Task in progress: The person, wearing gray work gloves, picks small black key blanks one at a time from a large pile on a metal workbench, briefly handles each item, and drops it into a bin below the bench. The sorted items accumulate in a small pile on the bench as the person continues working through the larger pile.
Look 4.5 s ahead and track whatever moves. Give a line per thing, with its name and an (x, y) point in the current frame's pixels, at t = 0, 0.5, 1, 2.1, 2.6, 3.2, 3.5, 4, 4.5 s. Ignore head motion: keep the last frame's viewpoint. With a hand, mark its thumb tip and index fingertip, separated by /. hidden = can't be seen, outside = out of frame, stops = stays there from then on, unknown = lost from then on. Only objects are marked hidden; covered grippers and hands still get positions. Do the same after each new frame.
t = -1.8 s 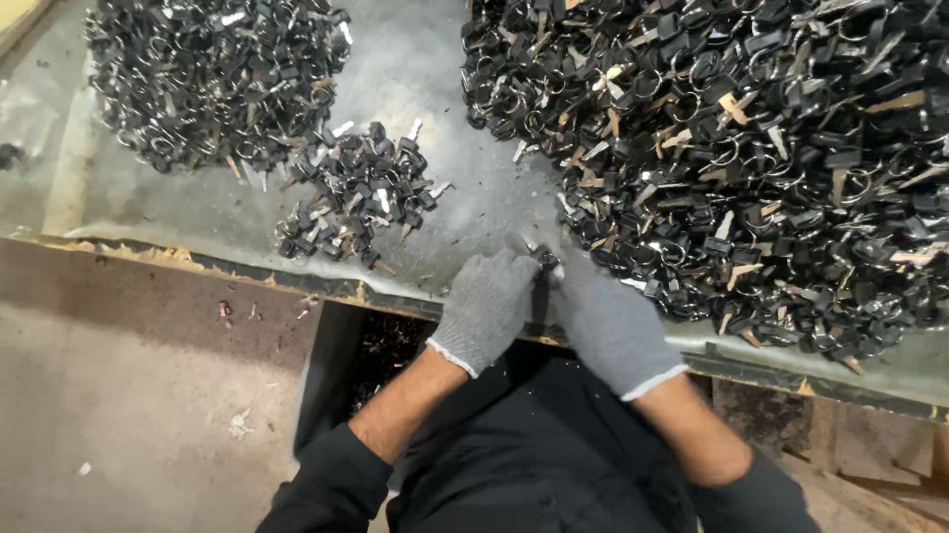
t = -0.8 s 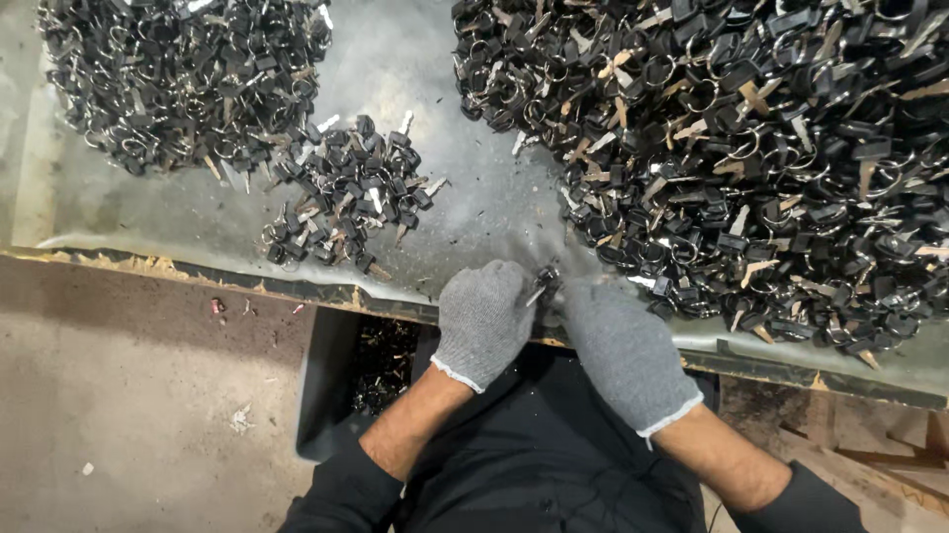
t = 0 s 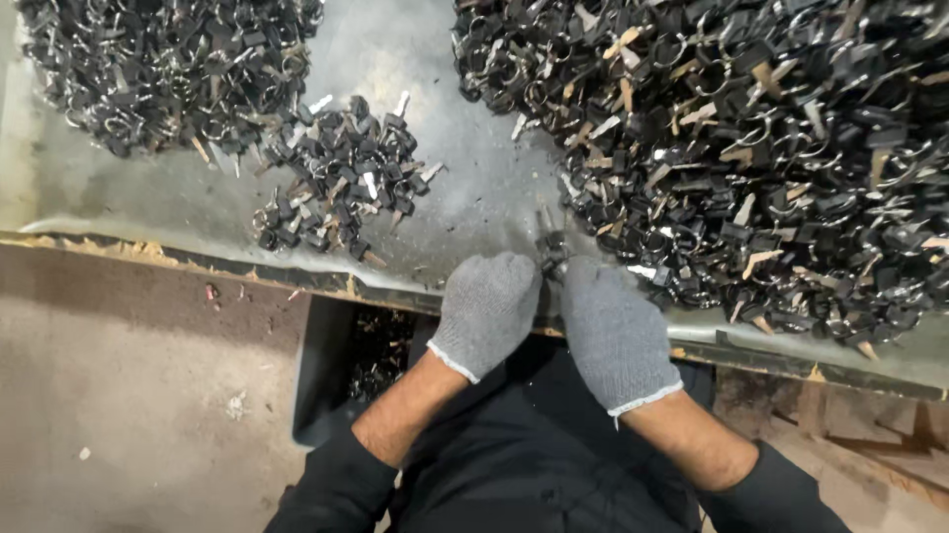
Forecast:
black-headed keys on a ring: (552, 247) (541, 256) (554, 257) (533, 254) (550, 236) (552, 248) (553, 234) (549, 259) (552, 253)
small metal hand tool: hidden (561, 254) (576, 260) (593, 278) (571, 281) hidden hidden hidden (571, 260)
left hand: (532, 285)/(524, 286) (523, 292)/(524, 285) (523, 287)/(530, 277) (525, 277)/(518, 274) (530, 268)/(521, 242) (531, 270)/(532, 258) (524, 273)/(546, 247) (526, 281)/(522, 280) (537, 281)/(525, 282)
right hand: (581, 275)/(587, 248) (580, 284)/(557, 235) (578, 286)/(567, 231) (588, 301)/(612, 276) (572, 304)/(591, 252) (568, 271)/(581, 242) (565, 280)/(578, 231) (567, 298)/(580, 284) (563, 288)/(579, 268)

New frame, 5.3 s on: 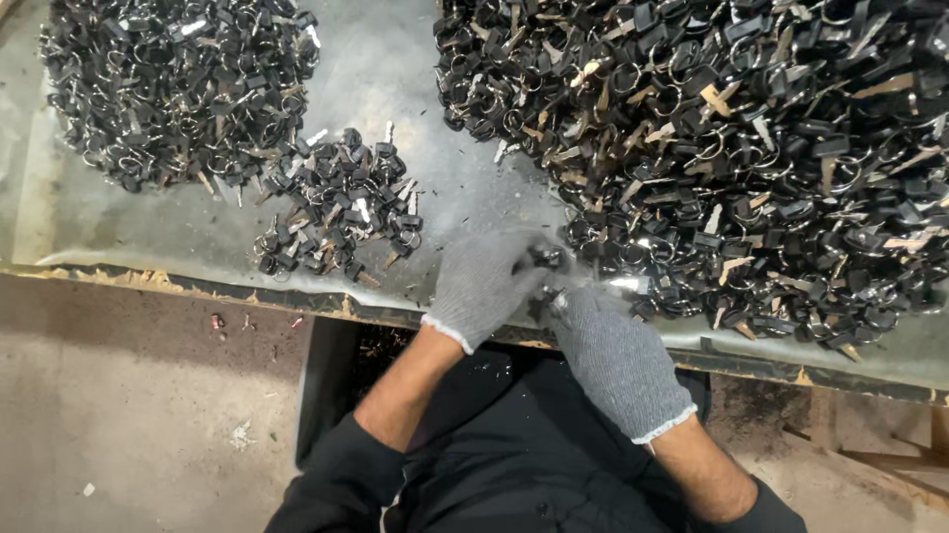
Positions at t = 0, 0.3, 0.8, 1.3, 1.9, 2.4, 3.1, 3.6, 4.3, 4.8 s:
small metal hand tool: (559, 302) (548, 304) (566, 289) (562, 284) (559, 278) (553, 272) (546, 279) hidden hidden hidden
left hand: (541, 269)/(540, 252) (556, 255)/(567, 217) (525, 282)/(522, 258) (521, 281)/(518, 271) (512, 281)/(519, 255) (511, 282)/(511, 262) (514, 287)/(515, 264) (509, 281)/(517, 246) (516, 294)/(508, 292) (519, 292)/(511, 296)
right hand: (559, 330)/(578, 296) (550, 328)/(569, 299) (562, 311)/(577, 296) (571, 296)/(570, 274) (556, 290)/(564, 241) (546, 295)/(558, 272) (548, 292)/(567, 278) (554, 297)/(564, 287) (560, 312)/(562, 299) (554, 295)/(563, 273)

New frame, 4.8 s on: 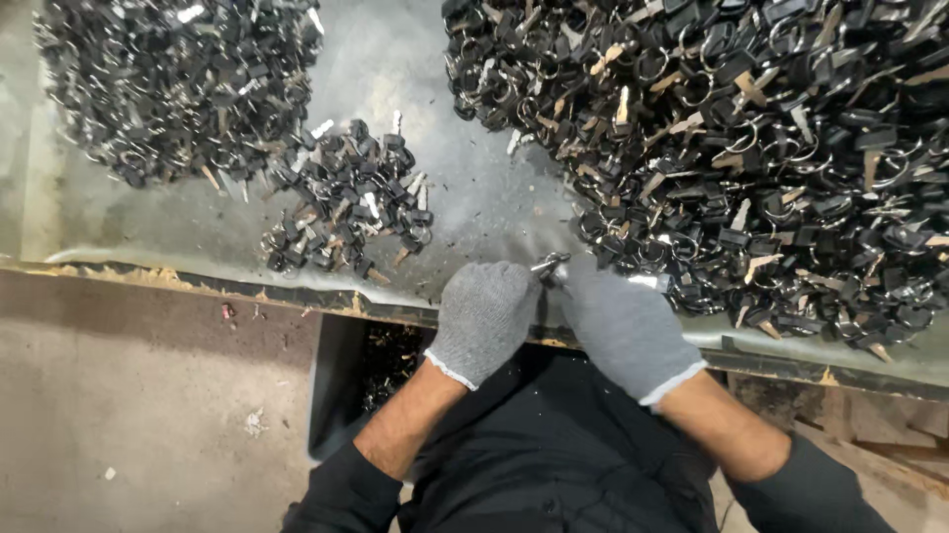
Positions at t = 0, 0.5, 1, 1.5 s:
black-headed keys on a ring: (547, 268) (535, 256) (548, 248) (550, 258)
small metal hand tool: hidden (547, 306) (558, 274) (559, 274)
left hand: (532, 289)/(524, 293) (515, 267)/(526, 227) (531, 279)/(526, 263) (526, 285)/(527, 271)
right hand: (569, 292)/(578, 269) (552, 321)/(556, 306) (561, 298)/(573, 266) (567, 289)/(577, 260)

